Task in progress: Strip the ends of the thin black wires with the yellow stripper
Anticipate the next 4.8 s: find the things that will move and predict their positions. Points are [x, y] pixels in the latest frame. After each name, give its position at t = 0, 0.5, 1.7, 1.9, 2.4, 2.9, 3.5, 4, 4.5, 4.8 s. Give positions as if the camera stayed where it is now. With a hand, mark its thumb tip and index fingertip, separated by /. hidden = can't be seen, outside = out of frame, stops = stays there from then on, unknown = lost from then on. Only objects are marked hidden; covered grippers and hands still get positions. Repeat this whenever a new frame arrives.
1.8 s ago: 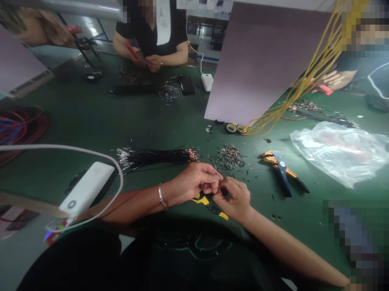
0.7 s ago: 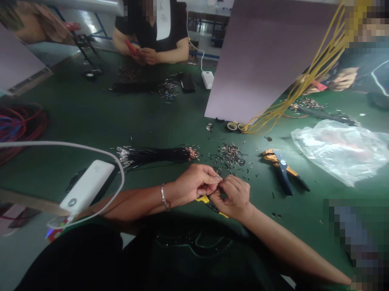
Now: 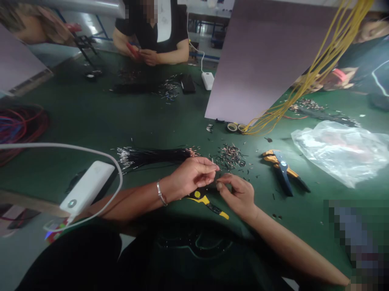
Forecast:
yellow and black wire stripper: [201, 196] [201, 196] [210, 188] [233, 172] [237, 182] [222, 177] [215, 180] [215, 180] [214, 180] [213, 182]
thin black wire: [215, 170] [212, 162] [199, 145] [198, 144] [196, 142] [194, 140] [198, 146] stops
left hand: [219, 169]/[215, 171] [215, 161]/[215, 163] [205, 148]/[205, 149] [203, 146]/[204, 147] [202, 145]/[202, 147] [199, 143]/[198, 144] [203, 148]/[202, 148] stops
right hand: [221, 183]/[218, 188] [218, 183]/[215, 183] [222, 193]/[219, 179] [241, 181]/[242, 168] [244, 193]/[231, 174] [217, 186]/[213, 176] [212, 188]/[208, 181] [212, 186]/[209, 181] [210, 190]/[207, 179] [209, 195]/[205, 181]

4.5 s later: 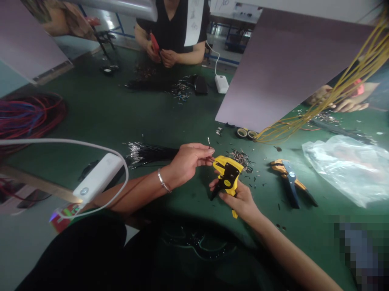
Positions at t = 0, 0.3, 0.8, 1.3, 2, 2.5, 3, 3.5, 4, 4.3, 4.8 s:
yellow and black wire stripper: [227, 184] [226, 185] [227, 186] [228, 187] [228, 186] [230, 185] [229, 183] [246, 175] [237, 176] stops
thin black wire: [210, 149] [210, 148] [210, 150] [211, 149] [212, 147] [212, 146] [211, 149] [208, 142] [213, 148] [217, 155] [223, 164]
left hand: [215, 151]/[213, 152] [215, 151]/[213, 152] [215, 152]/[213, 152] [216, 152]/[213, 152] [214, 148]/[217, 148] [213, 146]/[218, 146] [213, 150]/[216, 151] [212, 144]/[215, 146] [217, 150]/[220, 147] [220, 157]/[220, 154] [225, 164]/[226, 164]
right hand: [218, 192]/[215, 181] [217, 197]/[213, 183] [214, 194]/[213, 187] [213, 192]/[216, 189] [214, 192]/[217, 190] [216, 190]/[219, 192] [215, 191]/[218, 191] [227, 185]/[228, 180] [223, 188]/[223, 176] [224, 188]/[223, 176] [224, 189]/[222, 184]

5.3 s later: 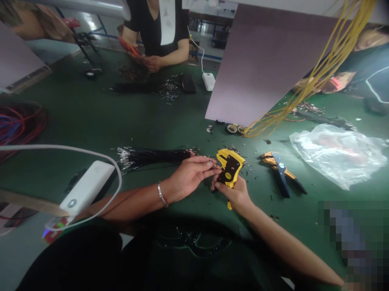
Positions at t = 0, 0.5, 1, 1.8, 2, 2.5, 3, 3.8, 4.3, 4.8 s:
yellow and black wire stripper: [229, 175] [228, 177] [230, 178] [228, 177] [228, 178] [223, 181] [262, 165] [231, 169] [231, 170] [227, 174]
thin black wire: [213, 164] [213, 165] [214, 167] [213, 167] [214, 166] [214, 170] [214, 171] [207, 157] [205, 155] [207, 159]
left hand: [214, 165]/[214, 164] [214, 166]/[214, 165] [215, 167]/[214, 165] [218, 169]/[220, 169] [220, 167]/[222, 172] [217, 173]/[214, 175] [216, 173]/[215, 176] [210, 158]/[210, 162] [209, 156]/[209, 159] [209, 160]/[211, 160]
right hand: [215, 182]/[216, 182] [214, 183]/[217, 182] [214, 183]/[218, 185] [214, 183]/[218, 185] [213, 185]/[216, 186] [213, 185]/[216, 187] [236, 171]/[240, 171] [221, 178]/[223, 171] [223, 184]/[220, 173] [219, 188]/[215, 176]

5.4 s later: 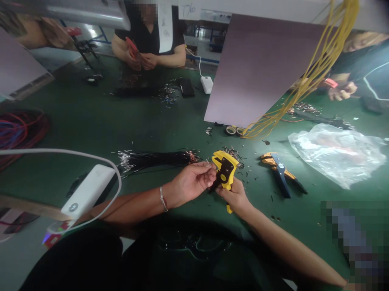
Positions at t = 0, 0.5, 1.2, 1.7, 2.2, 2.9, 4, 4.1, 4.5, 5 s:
yellow and black wire stripper: [223, 178] [224, 180] [225, 181] [225, 178] [225, 179] [223, 177] [228, 174] [231, 171] [241, 168] [247, 166]
thin black wire: [210, 166] [211, 166] [212, 167] [211, 167] [212, 167] [210, 168] [206, 162] [207, 163] [218, 176] [220, 177]
left hand: [212, 167]/[214, 169] [212, 167]/[213, 169] [213, 168]/[214, 170] [213, 168]/[216, 170] [214, 168]/[215, 171] [213, 171]/[211, 174] [208, 162]/[208, 164] [210, 164]/[210, 166] [221, 177]/[218, 182] [209, 179]/[218, 178]
right hand: [217, 189]/[216, 185] [212, 186]/[214, 183] [212, 187]/[216, 187] [213, 185]/[219, 185] [214, 187]/[217, 184] [218, 184]/[219, 185] [218, 186]/[217, 177] [220, 184]/[219, 174] [225, 178]/[226, 172] [230, 176]/[232, 170]

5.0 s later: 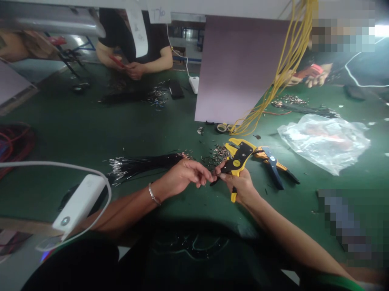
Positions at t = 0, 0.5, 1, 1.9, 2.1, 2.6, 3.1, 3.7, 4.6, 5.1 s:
yellow and black wire stripper: [236, 163] [235, 167] [235, 168] [225, 171] [220, 173] [216, 175] [217, 180] [212, 184] [213, 189] [214, 187]
thin black wire: [210, 176] [207, 178] [211, 190] [202, 169] [203, 169] [207, 174] [206, 177] hidden hidden hidden
left hand: [199, 180]/[208, 178] [209, 178]/[205, 179] [212, 192]/[212, 193] [204, 170]/[202, 173] [204, 169]/[202, 173] [207, 174]/[207, 181] [207, 178]/[207, 184] [213, 183]/[208, 189] [211, 188]/[203, 193] [209, 186]/[204, 193]
right hand: [220, 175]/[222, 168] [218, 177]/[221, 170] [218, 178]/[222, 170] [213, 183]/[214, 176] [209, 185]/[209, 178] [206, 187]/[206, 186] [208, 185]/[212, 187] [216, 185]/[214, 184] [219, 186]/[214, 183] [219, 186]/[214, 185]

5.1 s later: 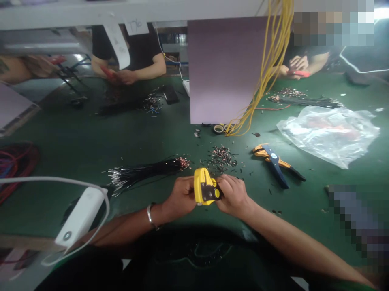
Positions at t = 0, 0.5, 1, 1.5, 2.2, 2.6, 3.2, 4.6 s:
yellow and black wire stripper: [213, 192] [214, 182] [216, 179] [216, 177] [214, 183] stops
left hand: [207, 192]/[202, 199] [206, 185]/[205, 194] [206, 184]/[206, 189] [205, 180]/[204, 185] [203, 181]/[203, 188] stops
right hand: [219, 191]/[214, 189] [214, 192]/[216, 193] [213, 188]/[213, 186] [211, 189]/[211, 184] [205, 193]/[208, 192] [202, 193]/[209, 195] [204, 191]/[210, 193] [208, 190]/[213, 190]

